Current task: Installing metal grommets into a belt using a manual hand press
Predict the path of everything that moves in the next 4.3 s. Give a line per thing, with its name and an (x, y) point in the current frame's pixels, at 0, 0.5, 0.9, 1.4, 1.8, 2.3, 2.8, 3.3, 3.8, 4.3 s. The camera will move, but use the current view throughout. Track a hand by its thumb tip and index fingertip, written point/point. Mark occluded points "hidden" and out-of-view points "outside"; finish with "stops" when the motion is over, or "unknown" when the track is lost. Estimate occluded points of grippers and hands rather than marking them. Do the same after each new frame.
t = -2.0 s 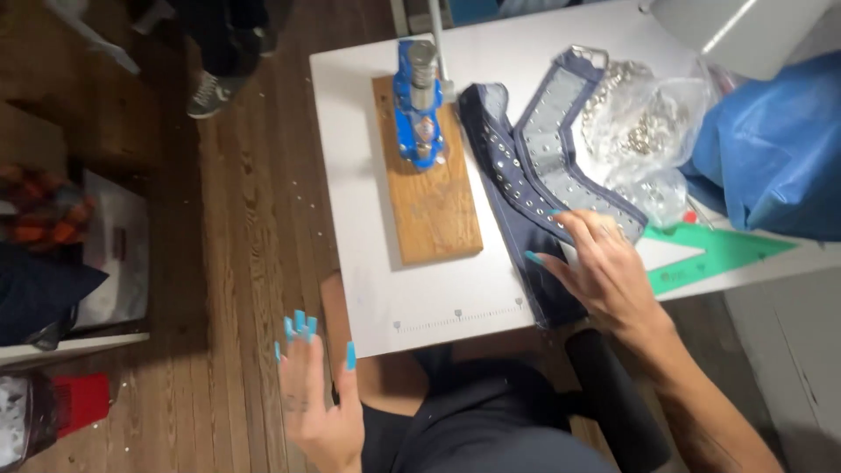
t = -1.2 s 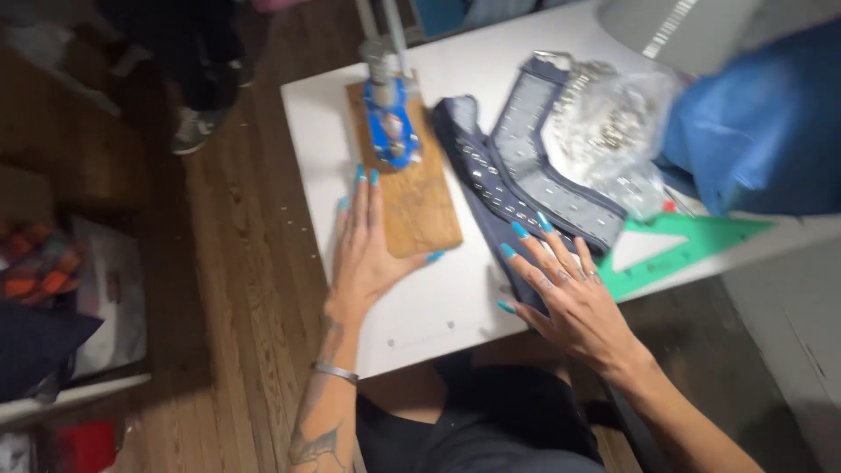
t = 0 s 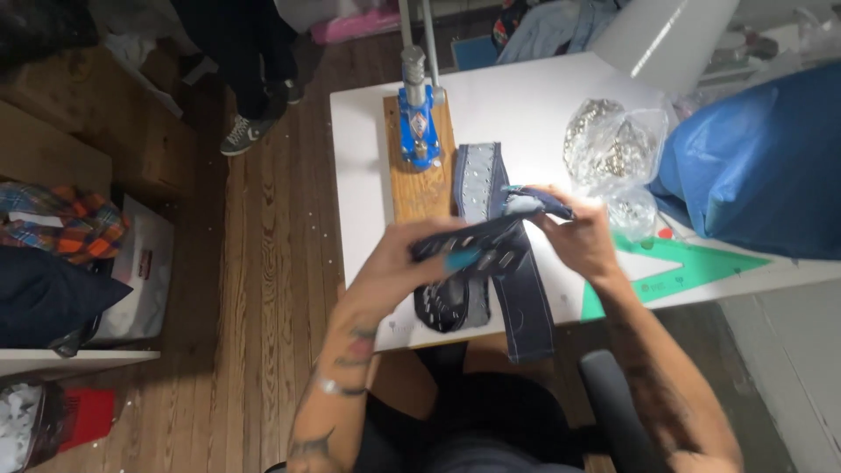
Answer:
denim belt with grommets and buckle: (476, 252) (432, 317) (451, 291) (451, 193) (476, 233) (516, 284) (558, 284) (549, 281) (544, 286) (544, 286)
small red-tipped hand tool: (665, 234) (665, 234) (665, 234) (665, 234) (665, 234) (665, 234) (665, 234) (665, 234) (674, 234) (683, 233)
left hand: (473, 271)/(480, 231) (374, 241)/(368, 222) (246, 280)/(245, 261) (320, 301)/(324, 271) (385, 249)/(397, 230) (393, 303)/(375, 279) (427, 324)/(421, 287) (435, 242)/(435, 198) (423, 291)/(427, 262) (420, 320)/(423, 288)
right hand: (536, 226)/(530, 194) (469, 207)/(454, 154) (497, 243)/(518, 225) (612, 66)/(609, 69) (486, 266)/(470, 221) (525, 268)/(544, 252) (470, 344)/(450, 291) (644, 256)/(640, 248) (689, 240)/(702, 248) (736, 271)/(744, 271)

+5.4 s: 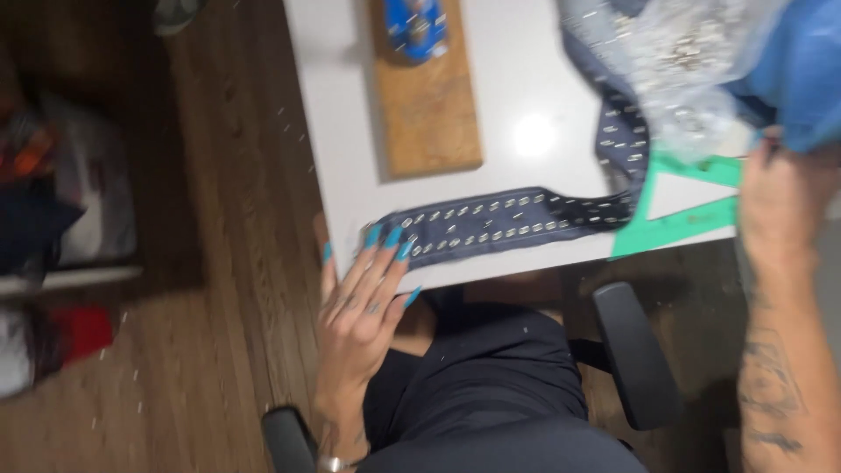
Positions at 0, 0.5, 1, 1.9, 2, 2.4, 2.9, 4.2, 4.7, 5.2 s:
denim belt with grommets and buckle: (578, 213) (578, 213) (578, 213) (440, 227) (432, 224) (420, 216) (405, 219) stops
small red-tipped hand tool: hidden hidden hidden (432, 217) (440, 211) (445, 207) (451, 203) (440, 230) (434, 232) (431, 231)
left hand: (403, 289)/(403, 258) (398, 287)/(386, 247) (417, 291)/(406, 245) (403, 283)/(387, 255) (392, 275)/(383, 249) (382, 276)/(375, 251) (389, 262)/(380, 246) (402, 284)/(411, 261) stops

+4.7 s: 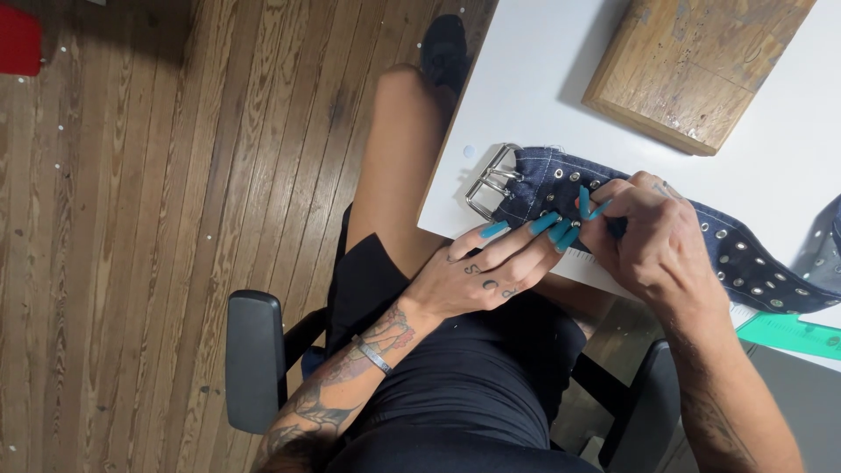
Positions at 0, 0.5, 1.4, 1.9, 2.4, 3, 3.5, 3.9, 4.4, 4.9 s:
small red-tipped hand tool: (580, 204) (578, 202) (575, 205) (697, 233) (634, 224) (610, 212) (637, 220) (609, 218) (623, 215) (672, 219)
left hand: (533, 264)/(563, 241) (530, 269)/(562, 242) (536, 265)/(565, 238) (528, 253)/(551, 246) (583, 276)/(603, 264) (585, 267)/(609, 253) (572, 268)/(597, 251) (570, 266)/(596, 251) (575, 265)/(595, 252) (576, 262)/(586, 251)
right hand: (596, 214)/(613, 218) (596, 211)/(619, 223) (590, 209)/(628, 213) (721, 222)/(791, 239) (647, 227)/(691, 238) (621, 216)/(654, 223) (648, 222)/(702, 234) (626, 220)/(668, 229) (638, 215)/(683, 223) (691, 214)/(757, 222)

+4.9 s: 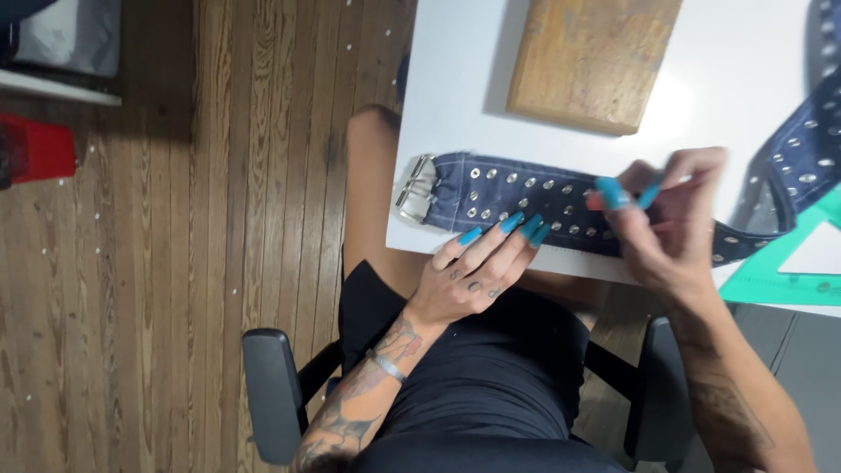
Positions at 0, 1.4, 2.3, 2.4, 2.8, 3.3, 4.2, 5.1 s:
denim belt with grommets and buckle: (578, 210) (578, 210) (611, 220) (624, 225) (598, 213) (587, 207) (587, 207) (637, 197)
small red-tipped hand tool: (594, 201) (555, 209) (655, 209) (683, 213) (615, 219) (604, 214) (601, 214) (721, 226)
left hand: (524, 255)/(529, 244) (535, 264)/(554, 245) (528, 260)/(545, 249) (511, 256)/(537, 250) (562, 275)/(592, 266) (571, 269)/(589, 254) (573, 267)/(586, 253) (454, 277)/(444, 217)
right hand: (611, 193)/(662, 190) (569, 206)/(588, 211) (677, 195)/(732, 197) (698, 199)/(756, 208) (634, 222)/(675, 218) (616, 215)/(652, 215) (623, 221)/(667, 215) (735, 186)/(753, 187)

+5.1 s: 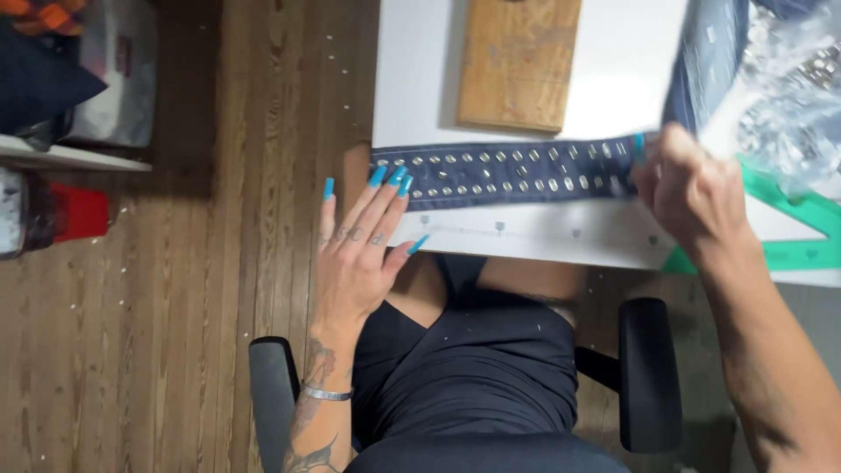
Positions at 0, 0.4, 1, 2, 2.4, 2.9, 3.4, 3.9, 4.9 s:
denim belt with grommets and buckle: (565, 171) (568, 199) (598, 180) (509, 185) stops
small red-tipped hand tool: (639, 189) (688, 189) (488, 173) (487, 188) (525, 170) (536, 190) (527, 193) (528, 190) (567, 190)
left hand: (417, 242)/(406, 194) (419, 232)/(407, 197) (479, 259)/(478, 221) (483, 250)/(472, 220) (486, 248)/(476, 216) (526, 269)/(531, 232) (521, 263)/(529, 228) (523, 266)/(528, 230) (575, 272)/(573, 229)
right hand: (652, 160)/(664, 157) (704, 204)/(720, 204) (508, 171)/(526, 156) (500, 182)/(525, 179) (540, 171)/(572, 154) (549, 186)/(576, 179) (539, 187)/(567, 179) (550, 186)/(574, 178) (584, 195)/(609, 180)

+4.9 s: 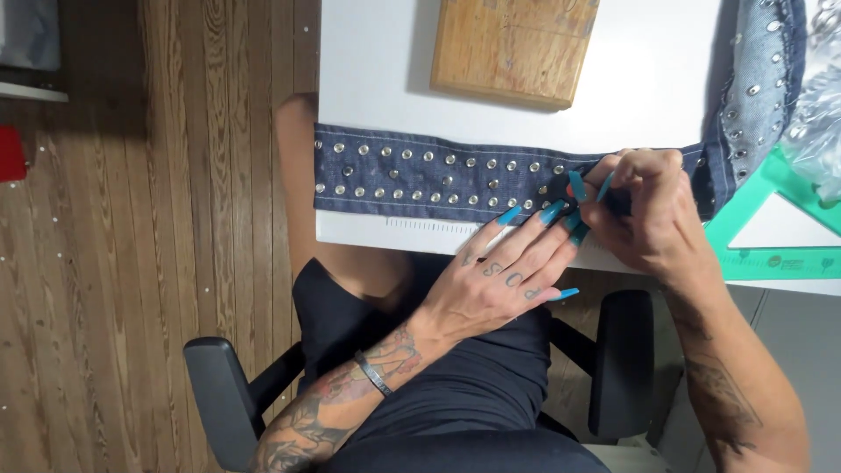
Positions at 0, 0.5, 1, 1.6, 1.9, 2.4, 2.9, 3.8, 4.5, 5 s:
denim belt with grommets and buckle: (545, 180) (545, 180) (614, 194) (589, 210) (593, 194) (565, 182) stops
small red-tipped hand tool: (570, 189) (578, 192) (717, 160) (681, 225) (703, 222) (535, 182) (531, 178) (586, 188) stops
left hand: (570, 295)/(574, 244) (573, 296)/(576, 245) (563, 306)/(572, 248) (410, 245)/(406, 198) (489, 277)/(496, 233) (487, 260)/(502, 224) (475, 239)/(498, 220) (480, 247)/(507, 225) (538, 241)/(540, 219) (533, 239)/(544, 220)
right hand: (590, 194)/(626, 184) (594, 198)/(635, 189) (737, 144)/(811, 154) (687, 238)/(729, 224) (726, 225)/(774, 228) (551, 176)/(586, 182) (545, 174)/(583, 186) (601, 183)/(656, 185) (602, 188)/(649, 197) (599, 185)/(638, 194)

